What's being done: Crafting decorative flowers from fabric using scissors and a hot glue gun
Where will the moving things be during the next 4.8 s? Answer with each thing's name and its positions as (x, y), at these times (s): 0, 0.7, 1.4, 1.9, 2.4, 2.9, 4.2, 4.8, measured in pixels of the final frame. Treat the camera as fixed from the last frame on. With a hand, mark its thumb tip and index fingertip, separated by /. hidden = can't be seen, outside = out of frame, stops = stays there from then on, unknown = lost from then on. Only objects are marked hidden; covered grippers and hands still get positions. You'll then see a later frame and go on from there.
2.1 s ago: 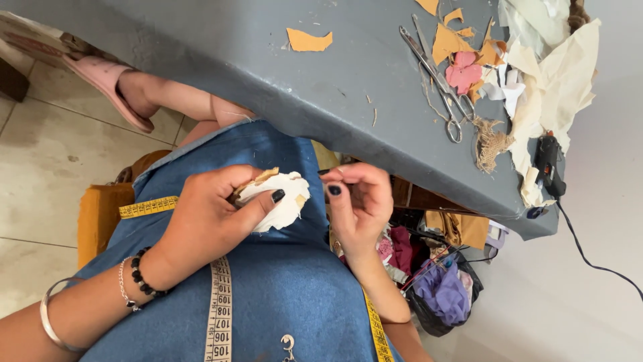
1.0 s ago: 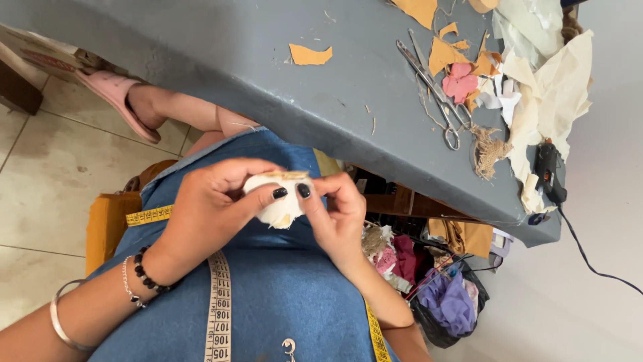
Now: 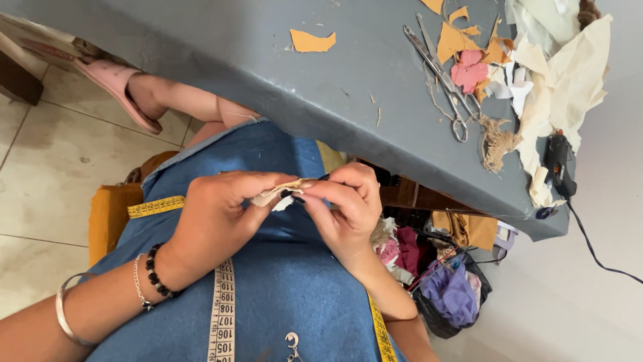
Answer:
white fabric flower: (280, 195) (283, 202) (280, 206) (284, 211) (281, 209) (281, 209) (298, 199) (303, 209)
left hand: (280, 193)/(301, 181) (277, 202)/(261, 212) (276, 192)/(285, 183) (278, 198)/(285, 193) (279, 202)/(291, 194) (271, 200)/(283, 191) (296, 205)/(297, 158) (298, 197)/(309, 191)
right hand: (301, 191)/(308, 184) (299, 189)/(305, 188) (299, 186)/(301, 181) (300, 185)/(307, 190) (296, 199)/(305, 194) (351, 192)/(361, 191) (315, 191)/(319, 191) (310, 197)/(312, 186)

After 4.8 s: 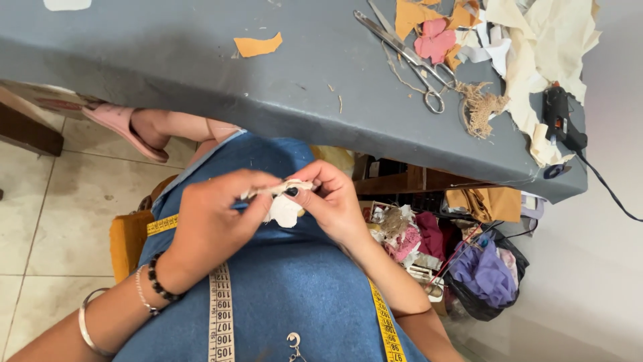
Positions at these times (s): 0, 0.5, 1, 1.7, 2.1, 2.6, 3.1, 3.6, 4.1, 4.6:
metal scissors: (408, 58) (408, 58) (421, 69) (408, 81) (404, 73) (408, 71) (438, 73) (434, 86) stops
white fabric flower: (282, 202) (321, 153) (351, 49) (334, 28) (331, 34) (335, 34) (339, 50) (337, 64) stops
left hand: (273, 192)/(281, 183) (317, 145)/(305, 167) (341, 43)/(325, 68) (323, 23)/(308, 52) (327, 28)/(304, 59) (327, 28)/(306, 60) (333, 44)/(336, 25) (340, 51)/(349, 38) (342, 51)/(347, 38) (338, 53)/(346, 44)
right hand: (289, 190)/(291, 179) (406, 129)/(398, 128) (441, 99)/(434, 70) (387, 137)/(415, 81) (385, 127)/(414, 88) (393, 119)/(420, 102) (421, 125)/(455, 84) (430, 125)/(464, 96) (432, 125)/(467, 97) (433, 127)/(468, 100)

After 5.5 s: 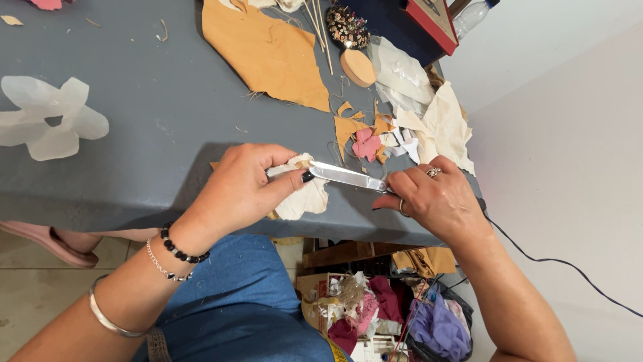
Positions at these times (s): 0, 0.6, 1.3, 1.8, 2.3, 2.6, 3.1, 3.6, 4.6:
metal scissors: (374, 184) (372, 153) (366, 53) (354, 65) (368, 65) (353, 61) (402, 74) (409, 78) (414, 83)
white fabric flower: (300, 187) (306, 182) (309, 96) (303, 105) (296, 110) (289, 75) (337, 93) (345, 89) (358, 84)
white fabric flower: hidden hidden hidden hidden hidden (307, 129) (275, 155) stops
tan fabric flower: hidden hidden hidden hidden hidden hidden (289, 137) (294, 141) (305, 106)
left hand: (303, 179)/(302, 174) (311, 182)/(309, 153) (301, 69)/(311, 62) (302, 83)/(301, 71) (292, 76)/(290, 73) (282, 37)/(278, 38) (286, 97)/(267, 103) (285, 139)/(296, 141) (308, 88)/(314, 94)
right hand: (372, 200)/(400, 187) (365, 208)/(356, 183) (324, 93)/(336, 83) (319, 97)/(328, 88) (322, 102)/(327, 97) (309, 108)/(319, 95) (359, 84)/(374, 84) (370, 81)/(381, 82) (380, 81)/(391, 82)

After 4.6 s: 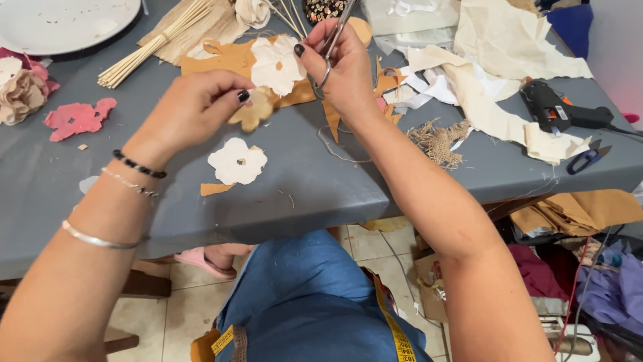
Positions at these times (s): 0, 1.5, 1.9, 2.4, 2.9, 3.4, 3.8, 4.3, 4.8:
metal scissors: (339, 28) (302, 18) (310, 21) (327, 25) (318, 35) (269, 84) (265, 88) (269, 92) (268, 96)
white fabric flower: (278, 65) (223, 67) (233, 74) (223, 74) (224, 80) (167, 54) stops
tan fabric flower: (252, 109) (233, 153) stops
left hand: (236, 94)/(252, 95) (245, 77)/(229, 63) (251, 80)/(235, 69) (247, 79)/(233, 78) (247, 85)/(235, 88) (192, 54)/(181, 47) (194, 63)/(186, 53) stops
right hand: (302, 49)/(311, 43) (274, 71)/(277, 60) (263, 81)/(277, 60) (274, 62)/(293, 51) (270, 74)/(286, 62) (273, 138)/(287, 106) (270, 138)/(289, 116) (272, 136)/(290, 117) (271, 142)/(288, 122)

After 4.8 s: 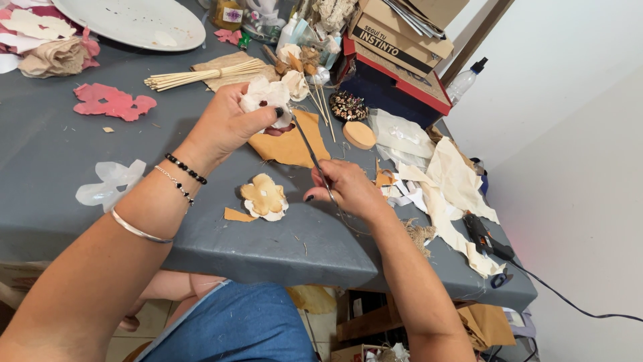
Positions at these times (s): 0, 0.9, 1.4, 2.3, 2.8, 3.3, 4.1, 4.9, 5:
metal scissors: (314, 160) (314, 159) (321, 156) (302, 141) (300, 140) (300, 139) (332, 138) (354, 297) (349, 304)
white fabric flower: (266, 102) (263, 102) (265, 106) (274, 113) (271, 110) (270, 109) (276, 123) (284, 322) (278, 329)
left hand: (284, 115)/(282, 105) (284, 114)/(280, 103) (286, 117)/(283, 99) (295, 105)/(282, 106) (289, 102)/(278, 104) (291, 103)/(280, 102) (293, 125)/(285, 116) (286, 315)/(292, 308) (277, 316)/(284, 309)
right hand: (304, 196)/(319, 185) (303, 193)/(319, 184) (306, 193)/(316, 182) (283, 179)/(290, 170) (281, 179)/(289, 172) (280, 178)/(289, 172) (314, 173)/(316, 167) (301, 330)/(314, 317) (294, 337)/(310, 325)

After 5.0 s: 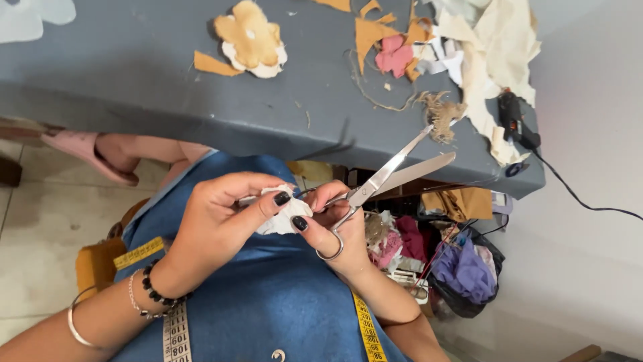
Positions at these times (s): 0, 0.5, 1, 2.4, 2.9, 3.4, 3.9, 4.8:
metal scissors: (366, 190) (339, 193) (307, 214) (327, 209) (354, 179) (361, 188) (297, 204) (290, 202)
white fabric flower: (281, 211) (277, 224) (277, 219) (267, 222) (275, 208) (276, 199) (247, 175) (245, 175)
left hand: (280, 198)/(288, 191) (283, 203)/(287, 199) (278, 195)/(284, 193) (277, 202)/(284, 201) (289, 232)/(287, 180) (289, 207)/(255, 229) (266, 183)/(267, 175) (259, 187)/(251, 222)
right hand: (300, 221)/(317, 209) (314, 251)/(309, 214) (311, 289)/(289, 229) (318, 272)/(313, 241) (306, 219)/(308, 218) (303, 213)/(307, 210) (289, 278)/(273, 232) (279, 272)/(282, 244)

